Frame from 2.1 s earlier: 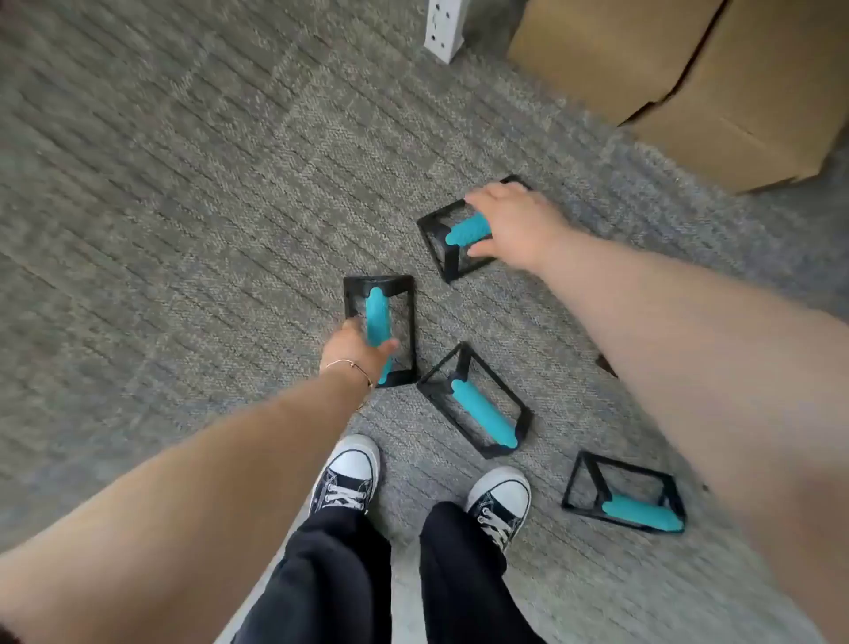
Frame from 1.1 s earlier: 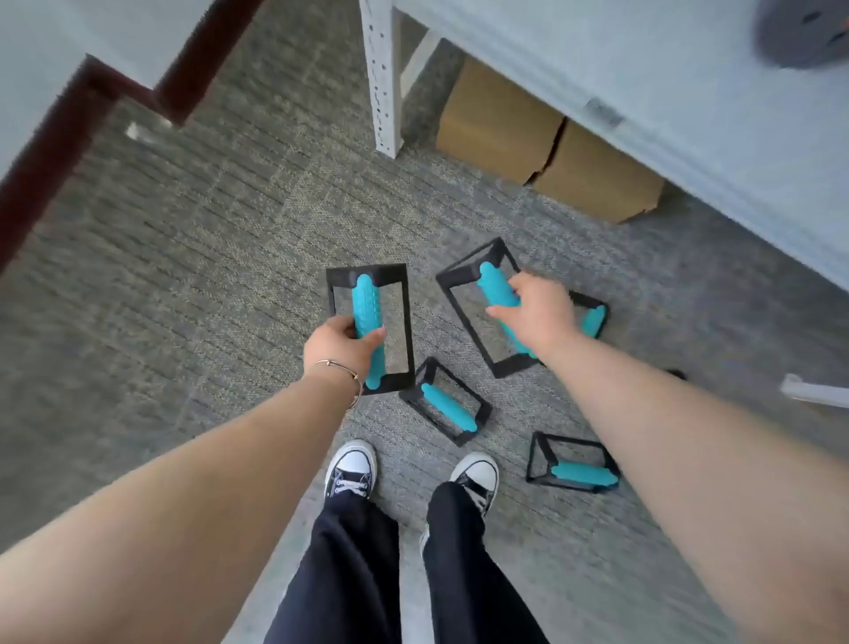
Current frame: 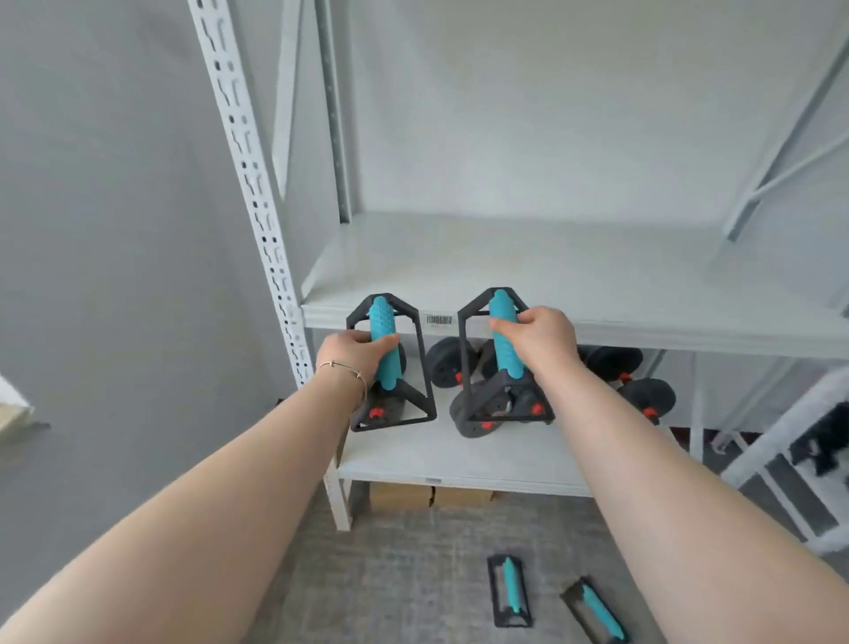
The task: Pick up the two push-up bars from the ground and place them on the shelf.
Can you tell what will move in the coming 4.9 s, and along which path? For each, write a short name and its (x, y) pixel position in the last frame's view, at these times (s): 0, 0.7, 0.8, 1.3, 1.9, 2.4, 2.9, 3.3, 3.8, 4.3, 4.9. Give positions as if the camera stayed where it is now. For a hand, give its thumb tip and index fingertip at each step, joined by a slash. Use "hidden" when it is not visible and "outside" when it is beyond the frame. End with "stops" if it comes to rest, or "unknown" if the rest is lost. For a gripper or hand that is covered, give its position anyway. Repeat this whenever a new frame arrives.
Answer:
black push-up bar with teal grip: (389, 356) (418, 250) (416, 244) (397, 232) (393, 239) stops
black push-up bar with teal grip: (504, 352) (514, 251) (507, 247) (463, 240) (457, 243) stops
left hand: (401, 330)/(391, 344) (428, 226)/(423, 235) (426, 224)/(420, 233) (406, 214)/(401, 224) (400, 219)/(394, 228) (428, 238)/(413, 227) (453, 332)/(438, 318) (468, 440)/(451, 417) (468, 613)/(453, 580) outside outside
right hand: (489, 315)/(513, 336) (503, 219)/(519, 233) (498, 217)/(512, 231) (454, 215)/(467, 225) (449, 218)/(463, 230) (462, 240)/(474, 229) (500, 328)/(503, 309) (520, 440)/(526, 416) (534, 573)/(544, 556) (516, 606)/(526, 589) (503, 606)/(519, 601)

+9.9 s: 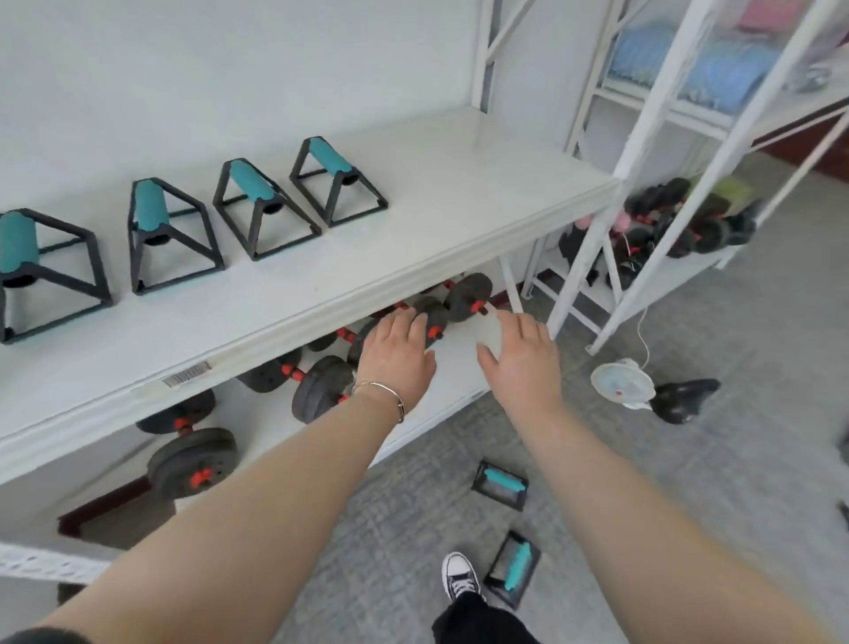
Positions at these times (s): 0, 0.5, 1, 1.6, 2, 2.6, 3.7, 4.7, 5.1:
black push-up bar with teal grip: (501, 483) (501, 483) (501, 483) (501, 483) (505, 482) (513, 487) (566, 356) (434, 232) (435, 190)
black push-up bar with teal grip: (513, 567) (513, 567) (513, 567) (513, 567) (512, 568) (542, 546) (660, 373) (549, 217) (533, 155)
left hand: (430, 349)/(420, 313) (524, 426)/(522, 400) (512, 464)/(514, 446) (498, 494)/(500, 475) (503, 488)/(507, 474) (521, 490)/(513, 478) (599, 342)/(573, 337) (454, 186)/(429, 198) (454, 144)/(437, 153)
right hand: (482, 349)/(501, 319) (556, 454)/(576, 442) (547, 499)/(562, 498) (511, 553)/(532, 566) (511, 552)/(519, 564) (540, 527)/(546, 540) (657, 356)/(669, 359) (544, 203)/(542, 199) (518, 151)/(520, 148)

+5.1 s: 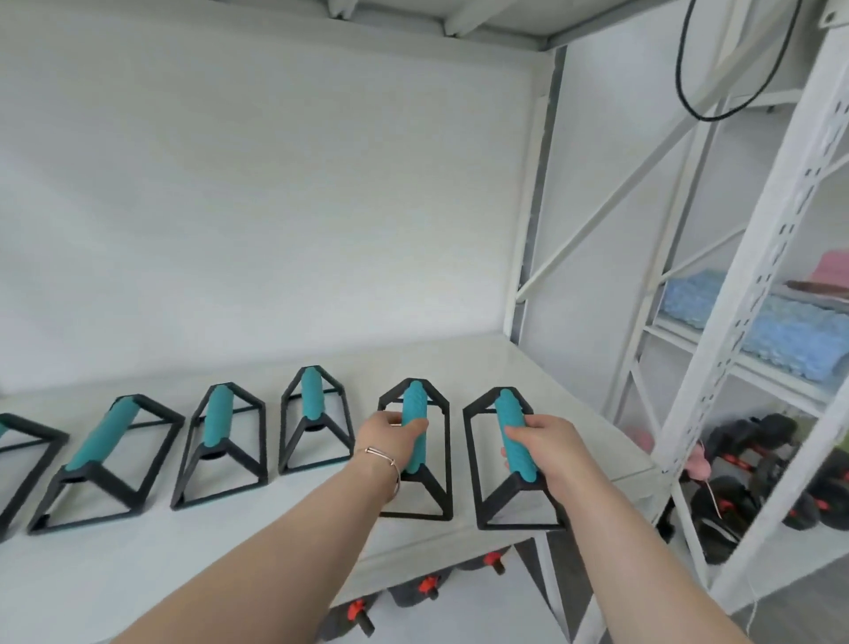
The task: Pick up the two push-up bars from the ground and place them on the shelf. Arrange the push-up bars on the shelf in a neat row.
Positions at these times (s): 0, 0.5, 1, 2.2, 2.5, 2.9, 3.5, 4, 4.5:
black push-up bar with teal grip: (16, 458) (16, 458) (16, 458) (16, 458) (16, 458) (15, 477) (33, 461) (43, 450) (40, 445)
black push-up bar with teal grip: (106, 455) (106, 455) (106, 455) (106, 455) (106, 455) (108, 456) (123, 435) (149, 418) (148, 398)
black push-up bar with teal grip: (415, 445) (417, 424) (415, 426) (464, 409) stops
black push-up bar with teal grip: (512, 453) (527, 393) (521, 394) (438, 419) hidden hidden hidden hidden hidden
left hand: (426, 416)/(412, 417) (446, 384)/(432, 392) (441, 386)/(421, 385) outside outside outside outside outside/(11, 396) outside/(17, 389)
right hand: (505, 431)/(508, 427) (508, 388)/(506, 388) (508, 385)/(512, 390) (136, 486)/(163, 438) (92, 442)/(126, 404) (71, 429)/(119, 433) (91, 421)/(123, 411) (119, 402)/(147, 387) (139, 388)/(131, 370)

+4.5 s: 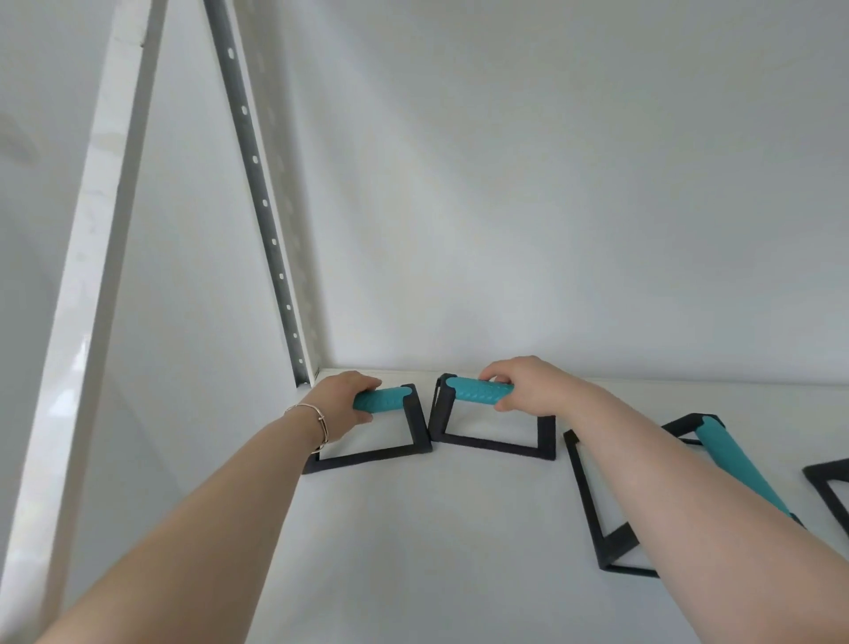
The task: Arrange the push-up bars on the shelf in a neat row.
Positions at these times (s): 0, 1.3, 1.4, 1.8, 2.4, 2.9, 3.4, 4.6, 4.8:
black push-up bar with teal grip: (367, 422) (386, 388) (386, 388) (385, 388) (387, 389) (388, 387) (387, 386) stops
black push-up bar with teal grip: (494, 412) (505, 386) stops
black push-up bar with teal grip: (630, 511) (630, 511) (630, 511) (630, 511) (630, 511) (630, 511) (630, 511) (630, 511) (647, 492)
black push-up bar with teal grip: (734, 467) (734, 467) (734, 467) (734, 467) (734, 467) (734, 467) (734, 467) (734, 467) (726, 489)
left hand: (369, 410)/(379, 377) (389, 373)/(399, 354) (389, 372)/(399, 354) (389, 372)/(399, 355) (389, 372)/(402, 355) (390, 371)/(403, 354) (394, 372)/(401, 351) (627, 446)/(593, 413) (659, 454)/(608, 442)
right hand: (499, 405)/(481, 378) (512, 374)/(493, 355) (509, 373)/(490, 353) (508, 374)/(489, 354) (508, 376)/(490, 355) (509, 375)/(490, 355) (508, 376)/(495, 357) (710, 453)/(739, 446) (707, 452)/(731, 452)

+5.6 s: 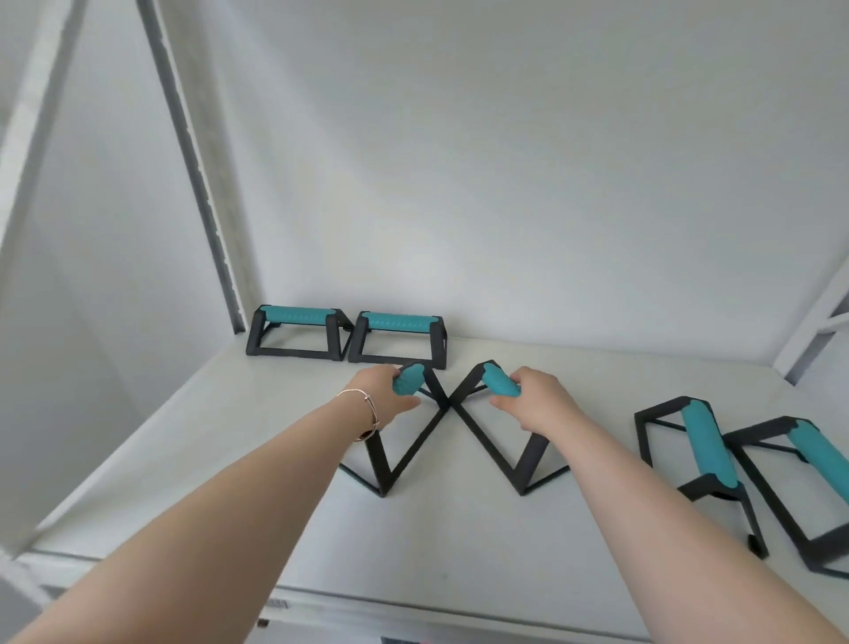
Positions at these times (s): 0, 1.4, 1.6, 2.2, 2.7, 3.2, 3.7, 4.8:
black push-up bar with teal grip: (394, 418) (263, 370) (263, 370) (260, 369) (260, 369) (258, 368) (252, 366) (293, 370)
black push-up bar with teal grip: (512, 418) (379, 377) (378, 379) (376, 378) (373, 378) (373, 378) (370, 377) (378, 380)
left hand: (422, 397)/(404, 387) (272, 356)/(290, 340) (284, 357)/(296, 341) (287, 353)/(299, 347) (290, 353)/(302, 347) (290, 353)/(301, 347) (291, 353)/(295, 352) (598, 394)/(574, 355)
right hand: (493, 398)/(510, 388) (370, 367)/(370, 352) (351, 368)/(361, 349) (352, 370)/(360, 352) (351, 369)/(358, 351) (352, 369)/(361, 348) (352, 368)/(361, 349) (675, 412)/(717, 391)

